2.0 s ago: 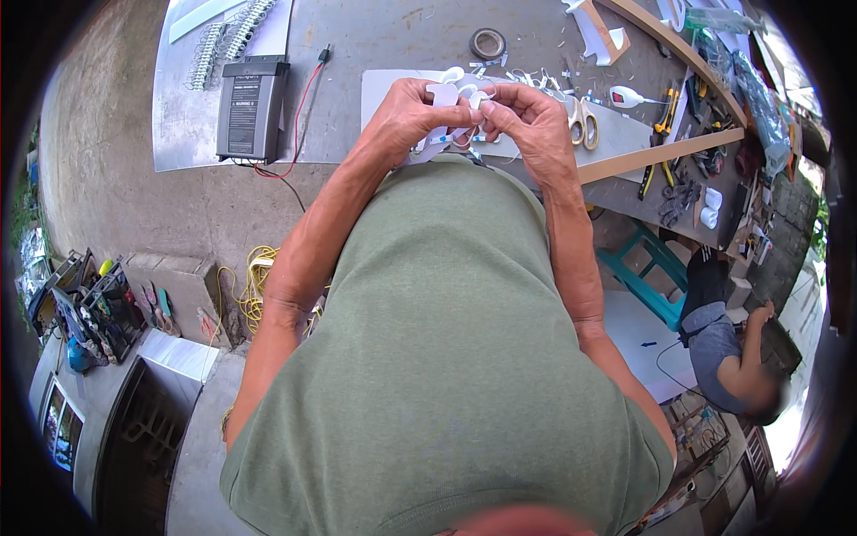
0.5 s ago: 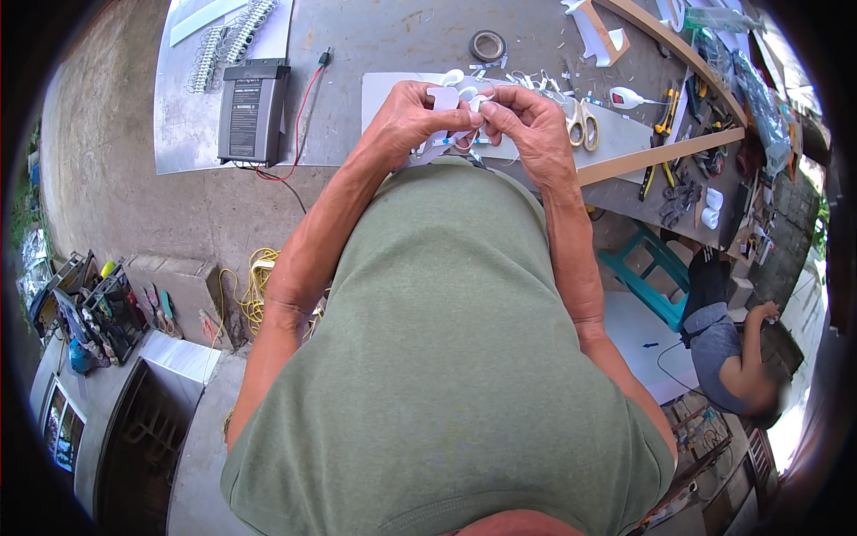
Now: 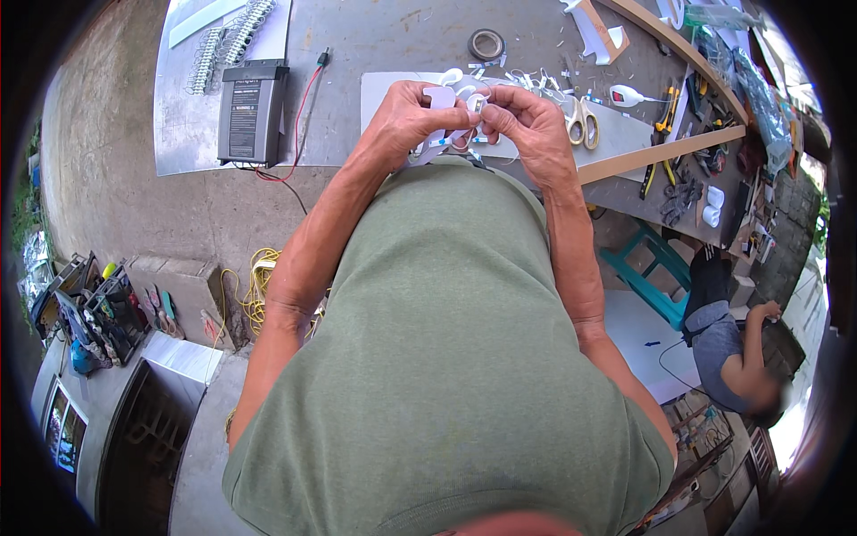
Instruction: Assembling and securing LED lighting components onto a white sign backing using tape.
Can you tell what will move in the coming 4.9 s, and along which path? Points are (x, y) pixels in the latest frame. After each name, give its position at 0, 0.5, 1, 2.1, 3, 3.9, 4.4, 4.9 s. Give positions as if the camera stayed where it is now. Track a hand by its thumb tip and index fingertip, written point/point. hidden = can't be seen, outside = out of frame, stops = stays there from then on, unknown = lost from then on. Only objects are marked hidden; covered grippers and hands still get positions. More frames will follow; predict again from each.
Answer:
white letter-shaped sign backing: (445, 114) (446, 115) (448, 114) (448, 110) (453, 114) (450, 111) (444, 137) (448, 118)
LED strip with thin white wires: (466, 134) (467, 135) (470, 132) (478, 116) (471, 126) (465, 123) (459, 148) (453, 121)
left hand: (474, 120)/(469, 118) (475, 122)/(470, 119) (468, 120)/(469, 117) (479, 121)/(473, 120) (464, 91)/(465, 97) (417, 125)/(432, 120) (389, 169)/(398, 128) (388, 114)/(395, 94)
right hand: (485, 109)/(478, 98) (483, 107)/(476, 100) (486, 102)/(479, 99) (485, 108)/(484, 99) (493, 94)/(488, 92) (497, 93)/(490, 91) (499, 123)/(494, 120) (497, 103)/(492, 100)

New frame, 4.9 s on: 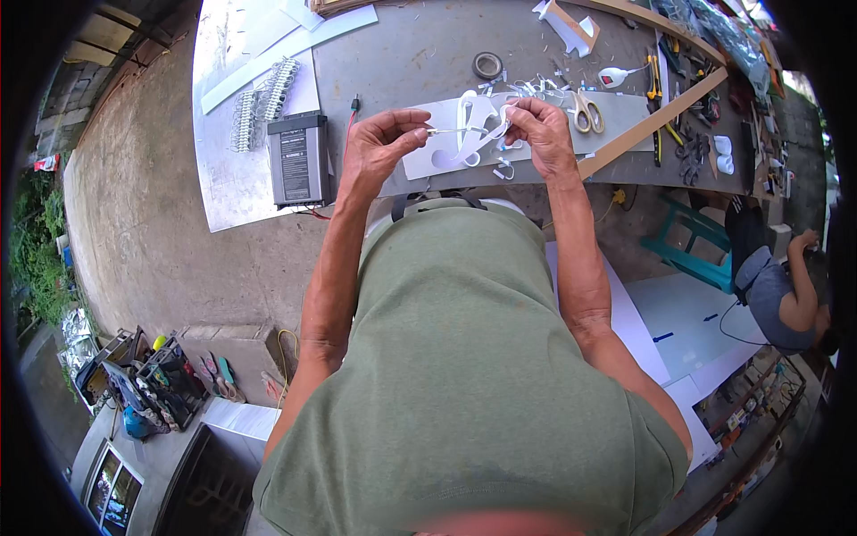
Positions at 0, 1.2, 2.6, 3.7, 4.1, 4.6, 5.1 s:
white letter-shaped sign backing: (474, 131) (491, 120) (486, 121) (487, 120) (484, 120) stops
left hand: (426, 134)/(427, 119) (471, 144)/(474, 136) (454, 148)/(456, 143) (454, 150)/(456, 142) (473, 137)/(470, 118) (471, 131)/(474, 124) (467, 128)/(469, 122)

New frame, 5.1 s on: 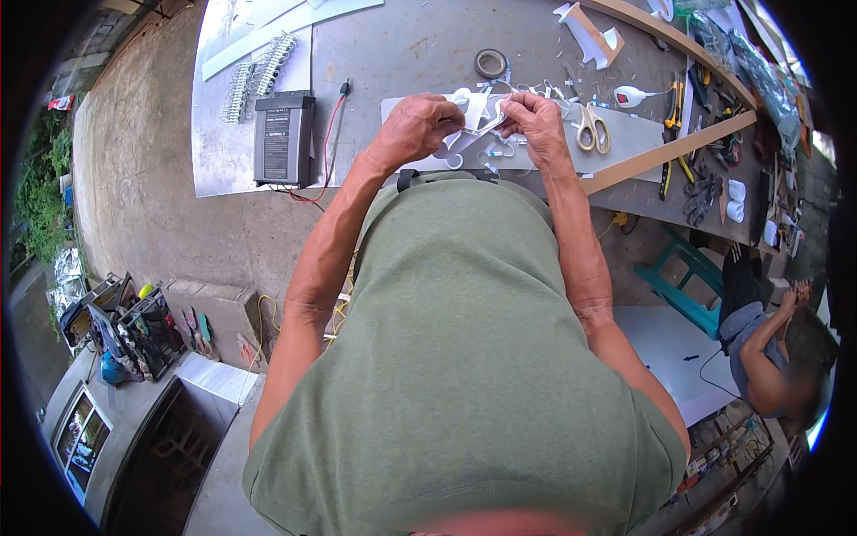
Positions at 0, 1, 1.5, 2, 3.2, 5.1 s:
white letter-shaped sign backing: (471, 125) (472, 124) (473, 114) (483, 109) (466, 113) (464, 110)
LED strip with thin white wires: (485, 129) (484, 128) (479, 117) (483, 116) (480, 108) (477, 117)
left hand: (456, 128)/(460, 122) (451, 134)/(454, 123) (447, 126)/(453, 116) (449, 129)/(458, 116) (454, 103)/(451, 92) (463, 121)/(450, 84)
right hand: (502, 102)/(499, 103) (504, 101)/(500, 102) (510, 88)/(505, 90) (521, 83)/(516, 84) (499, 90)/(494, 89) (496, 94)/(491, 93)

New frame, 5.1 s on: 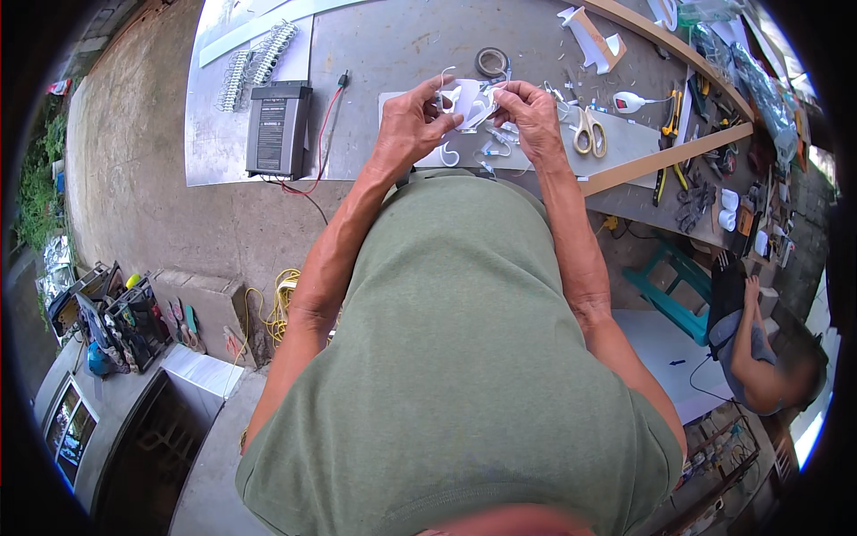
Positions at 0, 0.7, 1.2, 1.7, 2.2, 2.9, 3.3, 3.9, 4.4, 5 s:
white letter-shaped sign backing: (463, 107) (461, 110) (463, 111) (467, 105) (471, 96) (473, 75) (471, 79) (469, 78) (463, 83) (459, 84)
LED strip with thin white wires: (475, 115) (477, 121) (475, 125) (476, 127) (480, 119) (514, 107) (504, 104) (477, 91) stops
left hand: (461, 118)/(450, 80) (444, 121)/(427, 65) (422, 99)/(417, 108) (437, 162)/(425, 158) (462, 161)/(458, 138) (515, 143)/(515, 115) (507, 135)/(498, 136) (468, 105)/(456, 106) (454, 98)/(443, 100) (450, 99)/(436, 96)
right hand: (496, 93)/(491, 92) (497, 91)/(492, 91) (502, 88)/(496, 88) (507, 85)/(501, 84) (510, 78)/(505, 77) (524, 53)/(520, 51) (521, 58)/(516, 57) (514, 60)/(510, 57) (505, 62)/(501, 63) (497, 65)/(495, 65)

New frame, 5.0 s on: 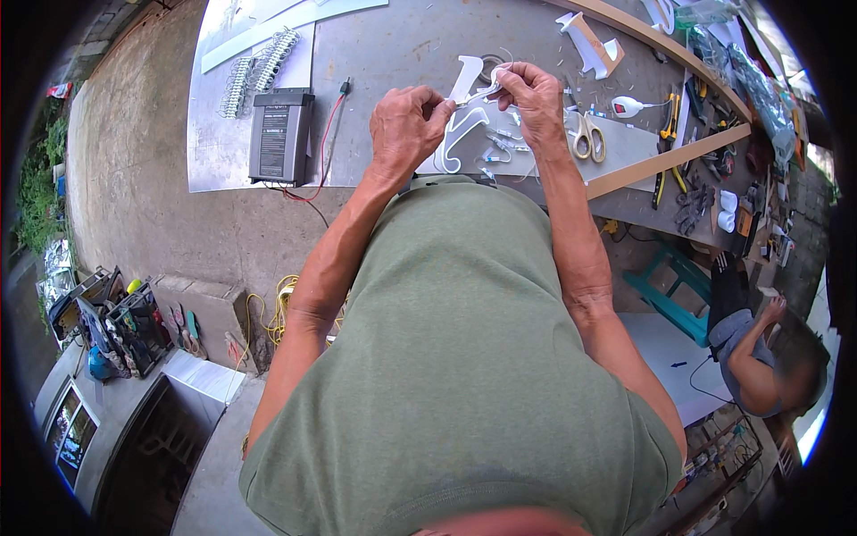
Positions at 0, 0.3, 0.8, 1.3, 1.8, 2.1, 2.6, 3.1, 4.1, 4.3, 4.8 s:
left hand: (452, 107)/(437, 104) (451, 108)/(447, 106) (454, 105)/(446, 101) (452, 102)/(443, 99) (450, 112)/(443, 109) (464, 112)/(454, 99) (477, 128)/(467, 96) (487, 116)/(475, 104) (458, 96)/(449, 93) (454, 96)/(447, 93) (449, 102)/(437, 104)
right hand: (498, 72)/(496, 72) (493, 74)/(492, 74) (494, 69)/(491, 70) (493, 68)/(490, 69) (491, 69)/(488, 70) (494, 66)/(490, 67) (502, 57)/(498, 58) (505, 56)/(501, 58) (501, 59)/(497, 59) (499, 60)/(495, 60) (490, 65)/(487, 64)

